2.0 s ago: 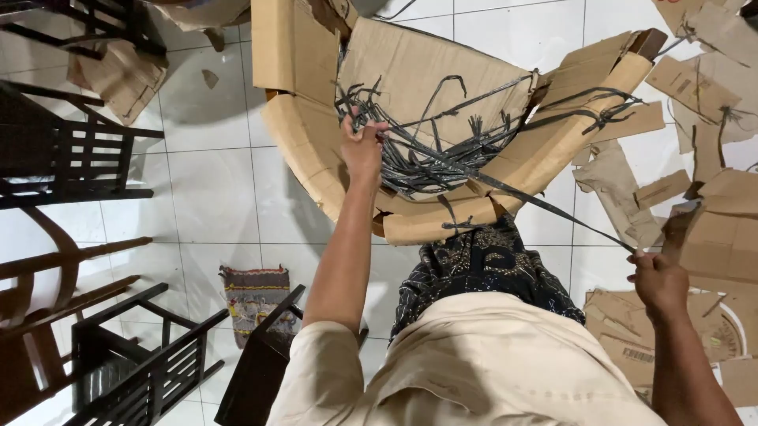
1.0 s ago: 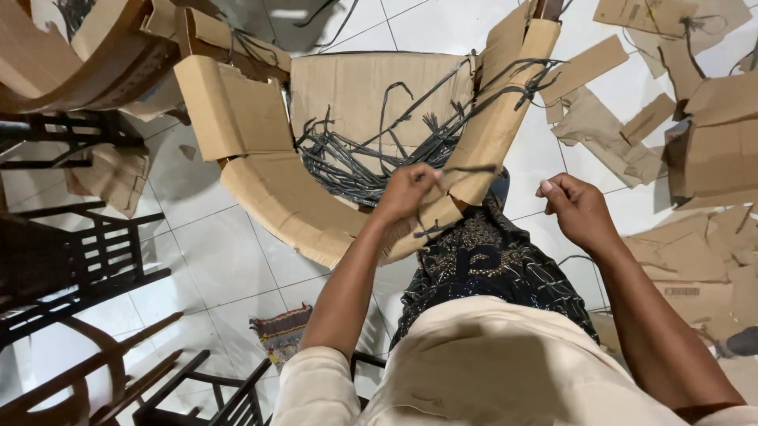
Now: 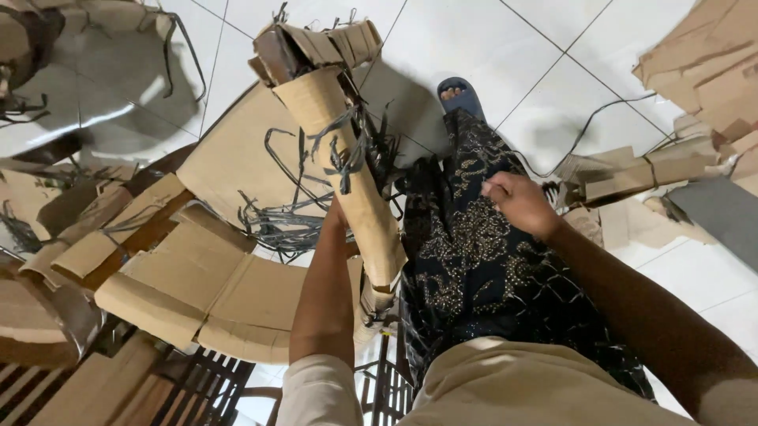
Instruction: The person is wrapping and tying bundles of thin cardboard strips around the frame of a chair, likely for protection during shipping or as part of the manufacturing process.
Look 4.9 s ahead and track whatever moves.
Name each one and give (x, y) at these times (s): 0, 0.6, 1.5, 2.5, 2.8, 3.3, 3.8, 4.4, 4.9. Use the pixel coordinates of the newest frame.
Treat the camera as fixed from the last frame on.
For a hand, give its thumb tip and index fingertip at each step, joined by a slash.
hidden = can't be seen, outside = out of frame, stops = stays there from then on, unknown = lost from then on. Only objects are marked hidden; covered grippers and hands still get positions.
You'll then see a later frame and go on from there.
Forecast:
dark plastic tying string: (340, 213) (359, 213) (370, 308) (382, 293) (371, 298) (362, 303) (373, 297) (363, 283) (366, 277)
left hand: (372, 180)/(372, 180) (371, 194)/(370, 187) (296, 328)/(297, 320) (372, 297)/(380, 284) (361, 295)/(369, 277) (372, 298)/(372, 295) (359, 299)/(361, 309) (359, 282)/(366, 295) (351, 276)/(337, 264)
right hand: (486, 183)/(484, 190) (408, 199)/(405, 183) (396, 302)/(398, 289) (376, 309)/(380, 301) (403, 332)/(391, 318) (368, 320)/(353, 299) (397, 286)/(397, 276) (371, 286)/(363, 270) (376, 275)/(378, 270)

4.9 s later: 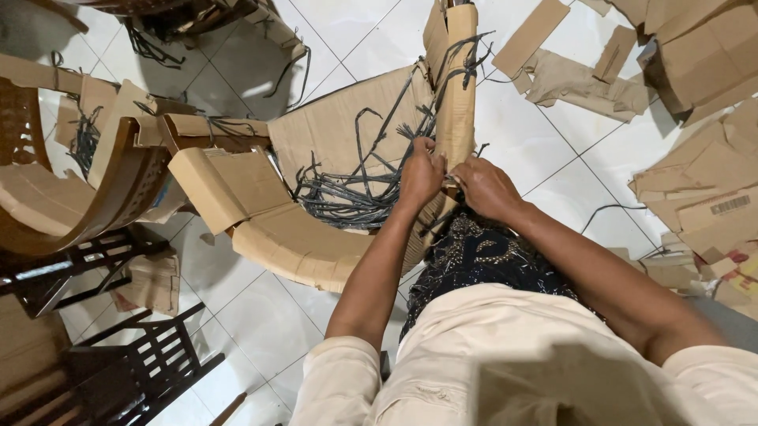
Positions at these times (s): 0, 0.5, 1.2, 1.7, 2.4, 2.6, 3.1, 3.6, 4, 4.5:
dark plastic tying string: (450, 175) (450, 169) (460, 172) (459, 160) (454, 163) (447, 159) (449, 158) (452, 165) stops
left hand: (447, 157)/(436, 149) (453, 178)/(452, 179) (425, 166)/(429, 171) (461, 166)/(464, 160) (453, 156)/(452, 158) (448, 155)/(448, 150) (452, 173)/(443, 151) (449, 169)/(442, 157) (454, 177)/(452, 168) (444, 177)/(438, 177)
right hand: (455, 182)/(455, 182) (458, 168)/(459, 170) (508, 175)/(511, 178) (462, 154)/(463, 156) (464, 161)/(459, 160) (453, 167)/(451, 159) (457, 159)/(456, 154) (457, 167)/(457, 165) (457, 166)/(453, 167) (471, 157)/(475, 162)

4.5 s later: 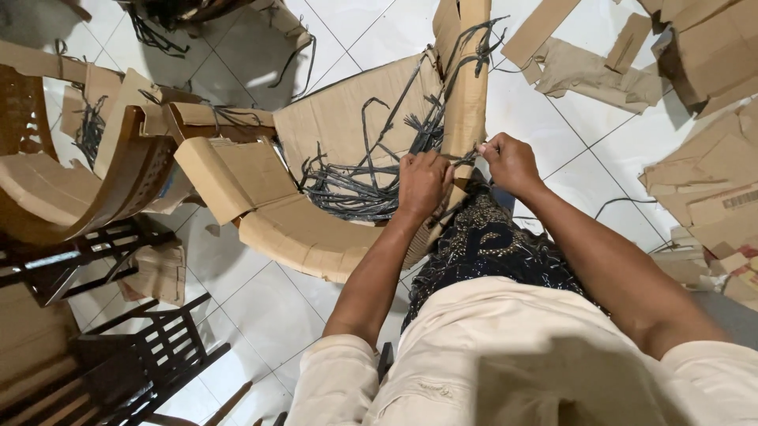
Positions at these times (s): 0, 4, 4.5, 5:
cardboard-wrapped wooden chair: (346, 163) hidden hidden (395, 116)
right hand: (481, 148)/(485, 153) (588, 372)/(585, 373) (602, 353)/(600, 354) (564, 348)/(562, 343)

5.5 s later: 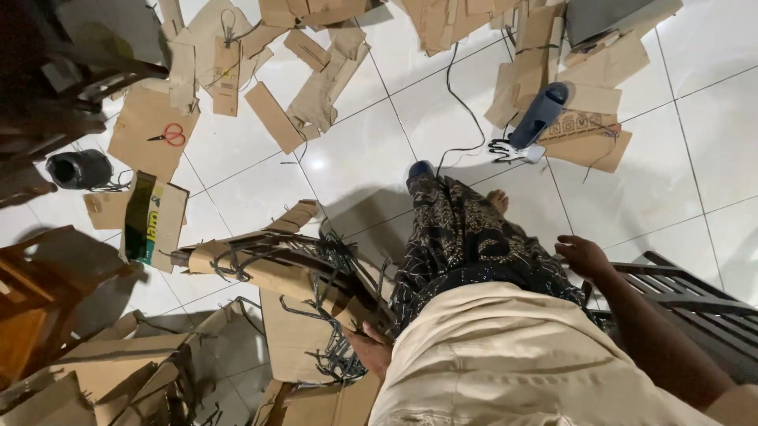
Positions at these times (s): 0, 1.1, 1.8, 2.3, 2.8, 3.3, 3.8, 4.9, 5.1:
cardboard-wrapped wooden chair: (296, 317) (314, 307) (317, 336) (317, 369) (321, 343) (323, 330) (315, 345) stops
dark plastic tying string: (294, 310) (294, 310) (294, 310) (294, 310) (294, 310) (294, 310) (324, 307) (359, 418) (333, 403)
left hand: (365, 338)/(343, 333) (356, 323)/(330, 328) (361, 326)/(336, 326) (369, 350)/(350, 348) (368, 390)/(359, 390) (365, 407)/(354, 409) outside/(343, 425) outside/(337, 418) outside/(312, 421)
right hand: (554, 241)/(555, 235) (593, 248)/(591, 244) (595, 243)/(592, 236) (498, 206)/(492, 194) (353, 342)/(343, 337) (310, 368)/(308, 364) (352, 327)/(350, 326) (368, 411)/(361, 411) (368, 400)/(363, 399)

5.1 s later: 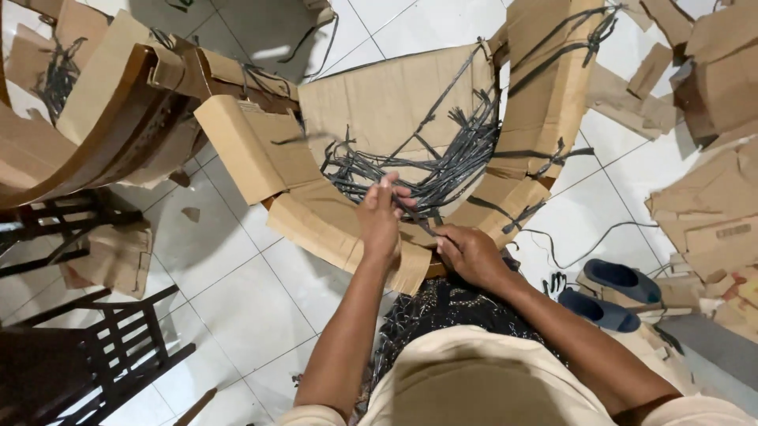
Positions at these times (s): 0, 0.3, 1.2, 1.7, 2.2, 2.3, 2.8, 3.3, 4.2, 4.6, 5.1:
cardboard-wrapped wooden chair: (397, 148) (397, 148) (397, 148) (397, 148) (397, 148) (397, 148) (397, 148) (397, 148) (397, 148) (411, 146) (467, 140)
dark plastic tying string: (385, 189) (410, 169) (491, 181) (509, 175) (435, 138) (435, 142) (476, 148) (519, 154) (511, 150) (534, 165) (589, 173)
left hand: (384, 182)/(397, 176) (363, 127)/(376, 119) (495, 182)/(495, 167) (480, 184)/(482, 182) (449, 146)/(451, 154) (459, 144)/(457, 153) (494, 145)/(484, 153) (481, 150)/(477, 154) (523, 147)/(517, 159) (552, 170)/(544, 183) (577, 180)/(566, 192)
right hand: (437, 241)/(430, 233) (474, 221)/(467, 217) (496, 185)/(501, 198) (562, 159)/(559, 180) (645, 153)/(632, 165) (651, 156)/(638, 168) (603, 147)/(598, 138) (556, 145)/(544, 154) (577, 100)/(579, 122) (571, 117)/(574, 137) (640, 144)/(627, 155)

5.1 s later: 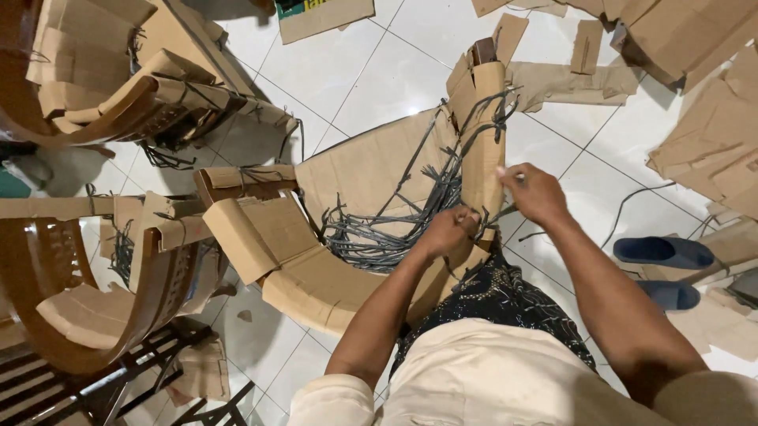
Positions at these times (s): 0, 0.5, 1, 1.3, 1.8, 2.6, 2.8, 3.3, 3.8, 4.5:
dark plastic tying string: (495, 199) (516, 199) (515, 175) (518, 170) (501, 172) stops
left hand: (476, 215)/(476, 225) (417, 159)/(423, 158) (410, 166)/(419, 167) (457, 158)/(455, 150) (502, 185)/(504, 171) (493, 165)/(495, 169) (485, 164)/(489, 169) (481, 153)/(479, 162) stops
right hand: (503, 173)/(510, 178) (583, 192)/(585, 201) (571, 180)/(560, 187) (565, 158)/(562, 167) (504, 178)/(508, 182) (518, 170)/(510, 169) (523, 175)/(516, 173) (518, 175)/(516, 176) (520, 175)/(514, 178) (526, 168)/(514, 138)

